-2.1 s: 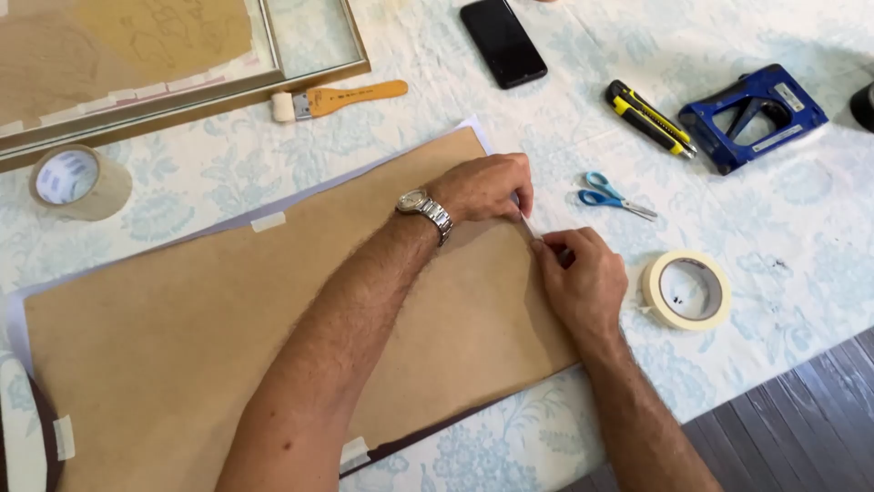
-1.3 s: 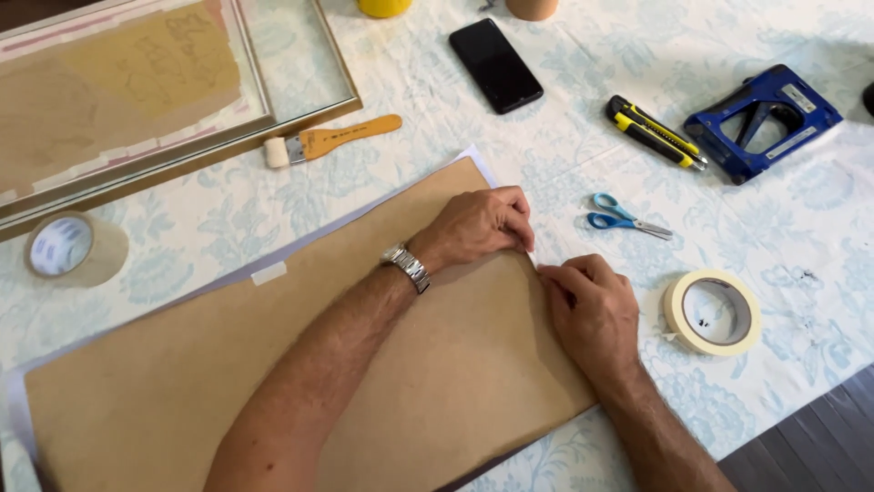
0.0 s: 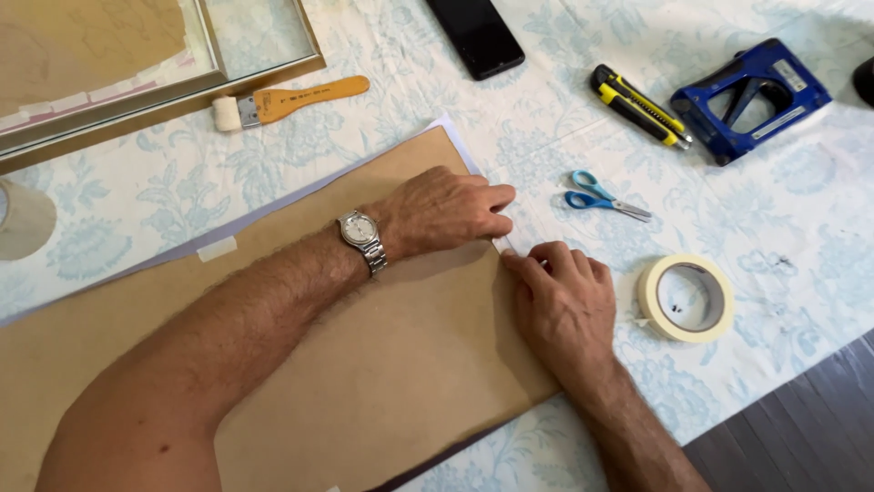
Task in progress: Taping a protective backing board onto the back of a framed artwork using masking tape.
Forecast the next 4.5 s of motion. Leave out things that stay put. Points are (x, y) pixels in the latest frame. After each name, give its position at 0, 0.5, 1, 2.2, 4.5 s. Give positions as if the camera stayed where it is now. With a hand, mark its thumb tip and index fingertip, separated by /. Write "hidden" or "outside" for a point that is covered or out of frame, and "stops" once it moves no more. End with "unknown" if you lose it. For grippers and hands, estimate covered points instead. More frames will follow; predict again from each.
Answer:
left hand: (502, 226)/(485, 228) (489, 228)/(472, 232) (465, 255)/(474, 245) (446, 362)/(420, 340) outside
right hand: (522, 272)/(510, 264) (530, 280)/(509, 272) (532, 283)/(508, 270) (542, 284)/(528, 264) (541, 465)/(532, 431)

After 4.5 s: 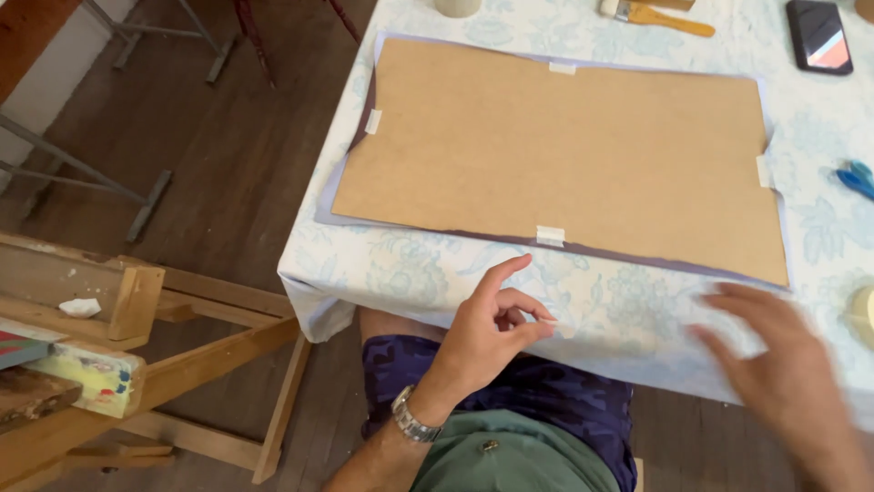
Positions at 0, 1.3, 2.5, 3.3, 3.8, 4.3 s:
left hand: (553, 327)/(533, 257) (328, 218)/(319, 216) (325, 216)/(322, 216) (327, 215)/(330, 215) stops
right hand: (705, 333)/(717, 300) (593, 279)/(635, 223) stops

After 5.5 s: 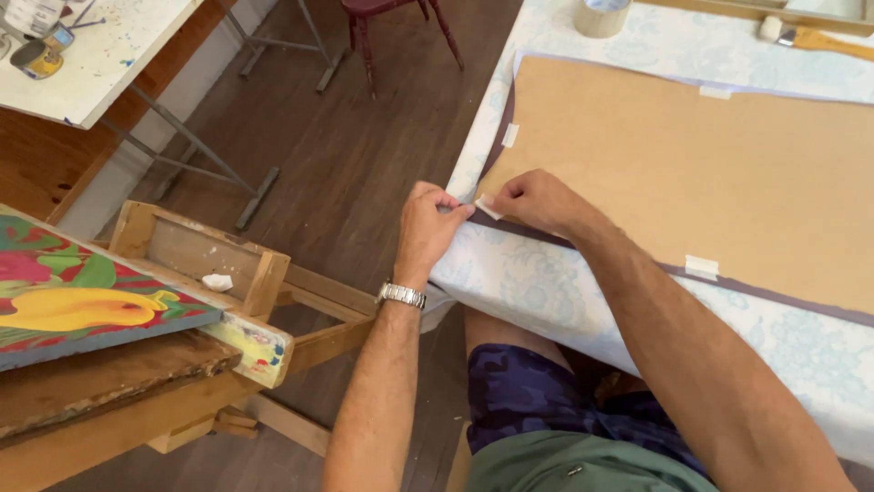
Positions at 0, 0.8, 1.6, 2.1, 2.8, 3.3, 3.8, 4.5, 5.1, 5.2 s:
right hand: (490, 209)/(498, 215) (498, 205)/(507, 218) (483, 220)/(497, 221) (479, 219)/(494, 219) (476, 213)/(494, 210) (478, 214)/(506, 204) (502, 229)/(534, 201) (468, 213)/(519, 192) (490, 216)/(509, 200) (504, 216)/(514, 204)

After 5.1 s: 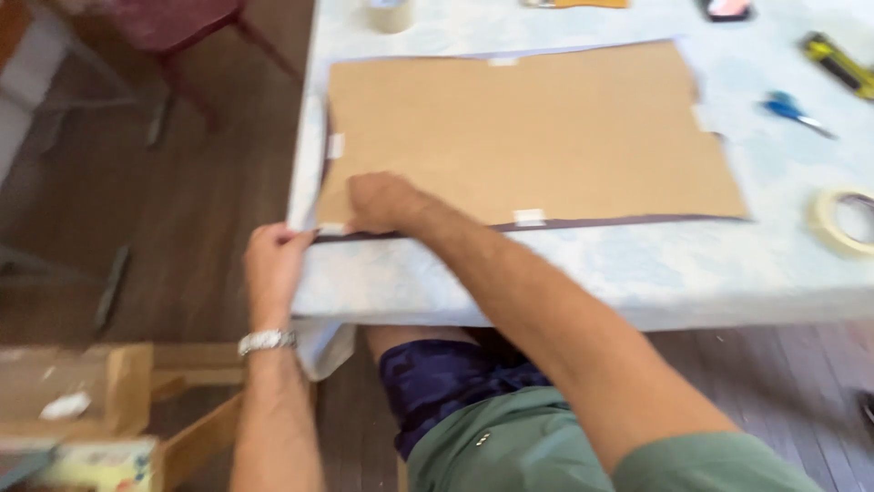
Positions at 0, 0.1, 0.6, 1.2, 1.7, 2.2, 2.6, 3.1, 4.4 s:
cream masking tape roll: (847, 220) (847, 220) (847, 220) (730, 262) (764, 303) outside stops
short strip of masking tape: hidden hidden hidden hidden hidden (680, 216) (742, 227) (760, 207) (705, 192)
left hand: (311, 233)/(301, 239) (308, 232)/(298, 239) (275, 233)/(273, 227) (776, 254)/(760, 252) (779, 293)/(757, 287) (693, 211)/(677, 201) (743, 226)/(726, 183) (766, 221)/(764, 200) (705, 188)/(696, 171)
right hand: (343, 225)/(359, 204) (354, 222)/(362, 207) (804, 228)/(831, 195) (730, 293)/(740, 274) (745, 319)/(739, 318) (849, 244)/(860, 221) (740, 243)/(738, 227) (770, 211)/(773, 211) (739, 212)/(737, 208)

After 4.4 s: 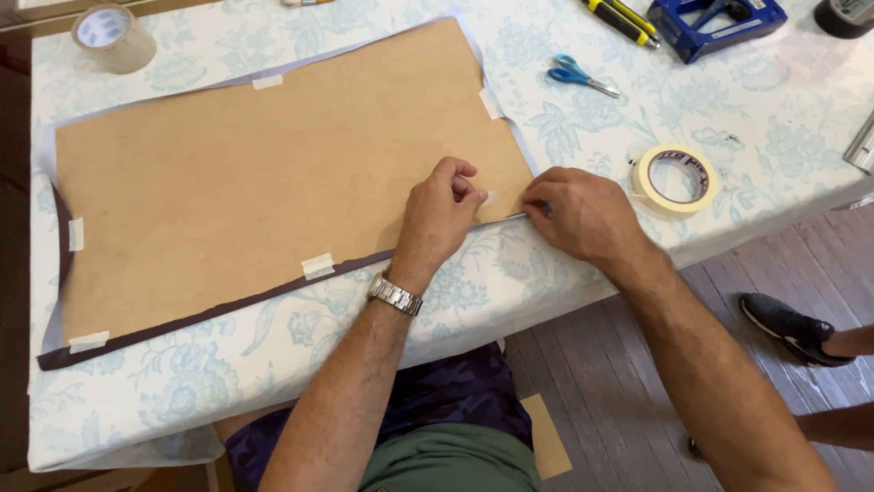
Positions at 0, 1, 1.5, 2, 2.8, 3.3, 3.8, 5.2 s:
short strip of masking tape: (486, 198) (485, 200) (486, 200) (532, 209) hidden hidden hidden (512, 207)
left hand: (484, 196)/(474, 177) (481, 194)/(472, 178) (481, 196)/(474, 179) (528, 223)/(534, 197) (513, 215)/(516, 179) (514, 212)/(514, 208) (508, 215)/(513, 208) (497, 215)/(512, 208)
right hand: (528, 209)/(528, 203) (549, 190)/(553, 181) (533, 198)/(534, 193) (540, 230)/(541, 211) (541, 224)/(561, 150) (545, 198)/(555, 166) (531, 207)/(534, 211) (517, 201)/(522, 203)

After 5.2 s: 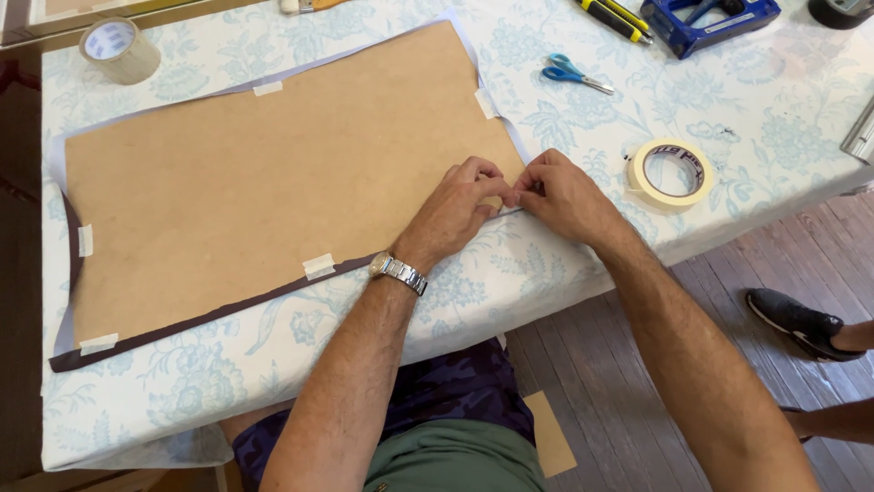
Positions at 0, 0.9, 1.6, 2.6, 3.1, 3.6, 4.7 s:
short strip of masking tape: (509, 204) (513, 202) (516, 203) (524, 201) (534, 196) (534, 196) (526, 196)
left hand: (495, 212)/(509, 204) (511, 213)/(502, 195) (514, 216)/(503, 208) (525, 212)/(517, 203) (531, 205)/(522, 200) (532, 201)/(522, 194) (530, 192)/(515, 164)
right hand: (515, 198)/(519, 200) (522, 208)/(525, 174) (527, 208)/(530, 192) (549, 201)/(550, 194) (550, 198)/(552, 193) (551, 195)/(556, 190) (553, 195)/(558, 189)

